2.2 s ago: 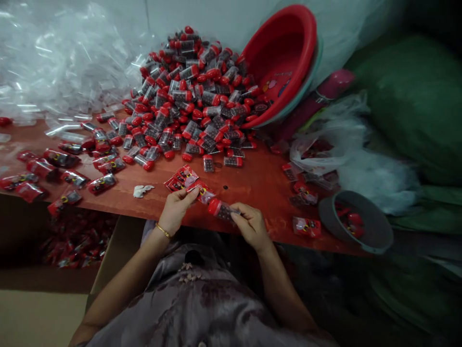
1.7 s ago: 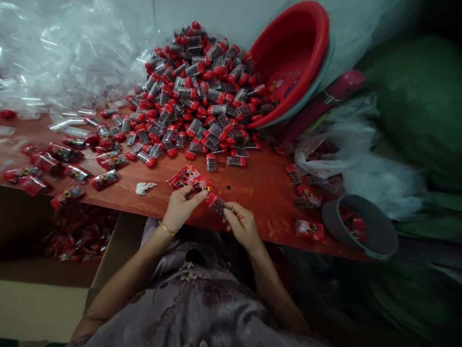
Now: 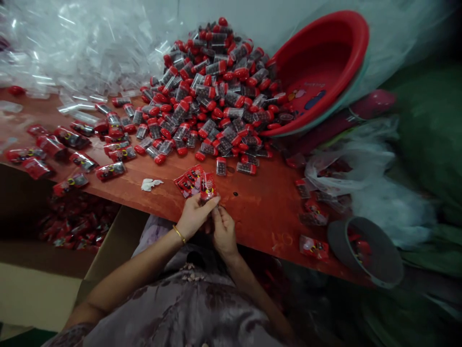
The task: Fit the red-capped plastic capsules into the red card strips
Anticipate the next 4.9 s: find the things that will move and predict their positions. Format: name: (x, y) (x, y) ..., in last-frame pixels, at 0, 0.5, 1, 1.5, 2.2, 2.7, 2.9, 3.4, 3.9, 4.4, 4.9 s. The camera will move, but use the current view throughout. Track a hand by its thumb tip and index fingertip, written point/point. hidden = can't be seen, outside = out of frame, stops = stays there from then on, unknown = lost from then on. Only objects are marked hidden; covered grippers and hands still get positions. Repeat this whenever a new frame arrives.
red printed sleeve: (209, 189) (203, 191) (106, 170) hidden hidden hidden hidden hidden hidden hidden hidden
red-capped plastic capsule: (211, 196) (206, 196) (106, 170) hidden hidden hidden hidden hidden hidden hidden hidden
red printed sleeve: hidden hidden hidden (193, 183) (196, 182) (208, 179) (206, 195) (209, 191) (213, 197) (214, 195) (214, 192)
red-capped plastic capsule: (222, 167) (222, 167) (219, 169) (228, 199) (229, 199) (233, 197) (234, 195) (230, 202) (226, 221) (224, 213) (221, 201)
left hand: (220, 196)/(217, 202) (211, 196)/(209, 210) (91, 174)/(108, 174) unknown
right hand: (214, 207)/(206, 215) (209, 203)/(207, 213) (212, 173)/(214, 163) (224, 208)/(224, 198) (226, 206)/(226, 197) (216, 187)/(210, 194) (214, 192)/(208, 200) (227, 206)/(235, 196) (236, 225)/(226, 222) (230, 215)/(221, 213) (227, 208)/(219, 205)

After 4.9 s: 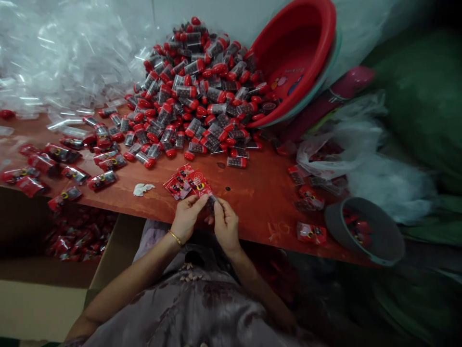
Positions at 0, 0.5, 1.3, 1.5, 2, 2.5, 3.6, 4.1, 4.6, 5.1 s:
red printed sleeve: (204, 190) (203, 188) (190, 191) (175, 190) hidden hidden hidden hidden hidden hidden
red-capped plastic capsule: (209, 198) (204, 194) (192, 194) (175, 191) hidden hidden hidden hidden hidden hidden
red printed sleeve: hidden hidden hidden hidden (186, 185) (189, 182) (192, 185) (196, 189) (204, 194) (204, 195)
red-capped plastic capsule: (237, 162) (237, 162) (237, 162) (237, 162) hidden hidden hidden (242, 197) (219, 217) (215, 213)
red-capped plastic capsule: hidden hidden hidden hidden (225, 172) (222, 189) (226, 184) stops
left hand: (208, 196)/(208, 197) (205, 187)/(205, 196) (204, 193)/(208, 199) (185, 191)/(190, 193) (91, 197)/(105, 196) (188, 182)/(191, 179) (195, 186)/(188, 190) (196, 186)/(192, 191) (202, 194)/(198, 198) (207, 199)/(204, 203)
right hand: (217, 204)/(210, 202) (212, 197)/(203, 198) (196, 205)/(200, 208) (192, 191)/(198, 195) (221, 181)/(224, 167) (219, 197)/(221, 185) (218, 191)/(213, 192) (240, 202)/(243, 192) (220, 221)/(214, 220) (217, 216)/(212, 219)

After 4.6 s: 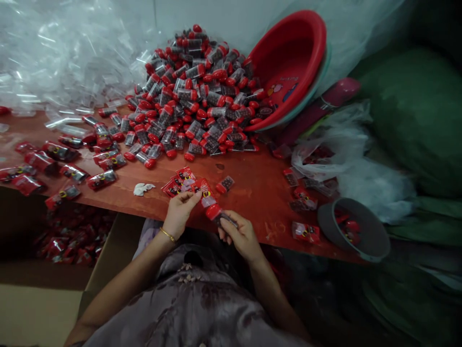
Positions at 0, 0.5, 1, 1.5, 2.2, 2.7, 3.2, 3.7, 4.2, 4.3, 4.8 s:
red printed sleeve: (204, 194) (205, 195) (200, 191) (193, 188) (189, 192) (60, 204) hidden hidden hidden hidden hidden
red-capped plastic capsule: (219, 216) (214, 211) (208, 201) (199, 197) (191, 195) (58, 202) hidden hidden hidden hidden hidden
red printed sleeve: hidden hidden hidden hidden hidden (181, 187) (187, 183) (189, 179) (194, 175) (197, 170) (201, 169)
red-capped plastic capsule: (225, 184) (225, 184) (225, 184) (225, 184) (225, 184) (222, 188) (218, 194) (211, 189) (223, 187) stops
left hand: (204, 193)/(199, 197) (208, 198)/(204, 202) (208, 197)/(207, 200) (198, 190)/(198, 199) (198, 194)/(202, 199) (59, 200)/(86, 194) (192, 180)/(191, 175) (191, 179)/(193, 176) (193, 178)/(194, 170) (192, 175)/(188, 167) (193, 177)/(191, 175)
right hand: (220, 219)/(214, 219) (217, 215)/(212, 217) (208, 206)/(206, 210) (205, 206)/(205, 207) (198, 203)/(200, 206) (217, 189)/(221, 179) (215, 194)/(219, 183) (204, 187)/(206, 180) (199, 172)/(196, 177) (203, 169)/(200, 180) (209, 168)/(205, 176)

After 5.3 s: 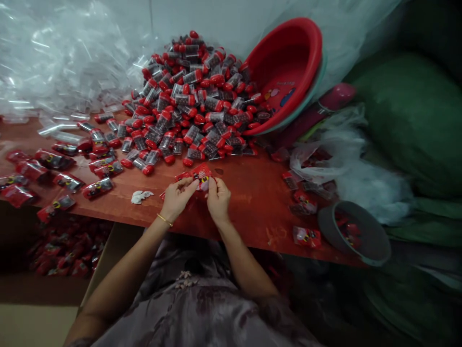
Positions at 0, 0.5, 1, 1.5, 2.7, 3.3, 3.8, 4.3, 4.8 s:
red printed sleeve: (203, 179) (196, 188) (195, 194) (201, 205) (198, 198) (190, 199) (51, 220) hidden hidden
red-capped plastic capsule: (224, 195) (224, 195) (225, 206) (217, 224) (203, 206) (192, 204) (47, 219) hidden hidden
red-capped plastic capsule: hidden hidden hidden hidden hidden hidden hidden (205, 175) (211, 187)
left hand: (197, 181)/(197, 179) (196, 185)/(189, 194) (197, 189)/(196, 196) (205, 201)/(203, 206) (205, 204)/(206, 208) (196, 201)/(195, 205) (68, 218)/(78, 218) unknown
right hand: (211, 179)/(205, 184) (231, 198)/(223, 183) (227, 210)/(220, 210) (224, 222)/(221, 227) (209, 210)/(205, 219) (197, 211)/(197, 212) (179, 148)/(187, 131) (206, 168)/(210, 158) (213, 189)/(215, 176)

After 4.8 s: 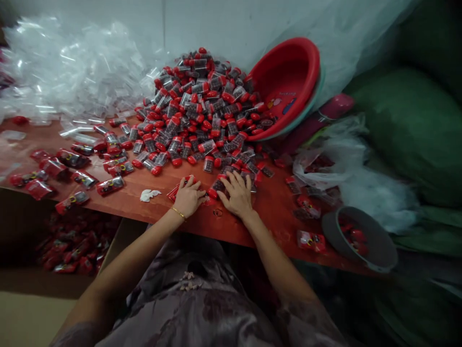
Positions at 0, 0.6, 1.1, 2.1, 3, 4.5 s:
red-capped plastic capsule: (217, 187) (220, 188) (220, 188) (222, 211) (218, 209) (210, 202)
left hand: (207, 197)/(208, 194) (205, 187)/(204, 183) (211, 201)/(209, 201) (202, 190)/(200, 196) (208, 194)/(205, 196) (212, 192)/(210, 194)
right hand: (219, 190)/(221, 177) (206, 196)/(204, 199) (208, 205)/(209, 214) (223, 217)/(224, 207) (220, 217)/(223, 206) (205, 204)/(207, 195)

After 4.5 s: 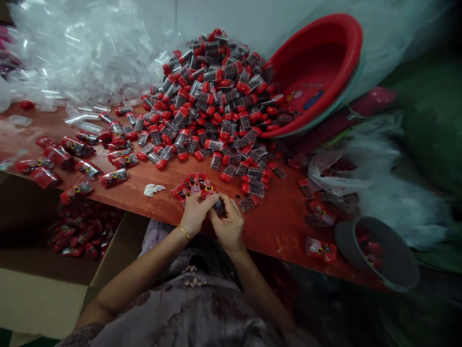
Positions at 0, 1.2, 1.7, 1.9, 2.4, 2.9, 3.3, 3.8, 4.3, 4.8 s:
red printed sleeve: (210, 197) (137, 171) (113, 176) stops
red-capped plastic capsule: (216, 203) (137, 170) (113, 176) stops
red printed sleeve: hidden (189, 193) (189, 193) (195, 189) (199, 189) (199, 187) (198, 188) (213, 183) (202, 191) (206, 194)
red-capped plastic capsule: hidden hidden hidden hidden hidden hidden hidden (232, 185) (228, 184) (227, 213)
left hand: (219, 194)/(216, 195) (145, 169)/(155, 173) (133, 168)/(145, 170) (190, 188)/(190, 178) (199, 188)/(200, 181) (199, 185)/(199, 180) (199, 184)/(200, 183) (213, 189)/(209, 186) (204, 186)/(199, 190) (205, 188)/(203, 191)
right hand: (211, 205)/(213, 195) (174, 174)/(178, 166) (166, 152)/(160, 148) (187, 155)/(179, 152) (223, 165)/(209, 161) (229, 190)/(223, 187) (227, 188)/(222, 187) (218, 190)/(215, 199) (223, 190)/(223, 181) (233, 213)/(226, 213)

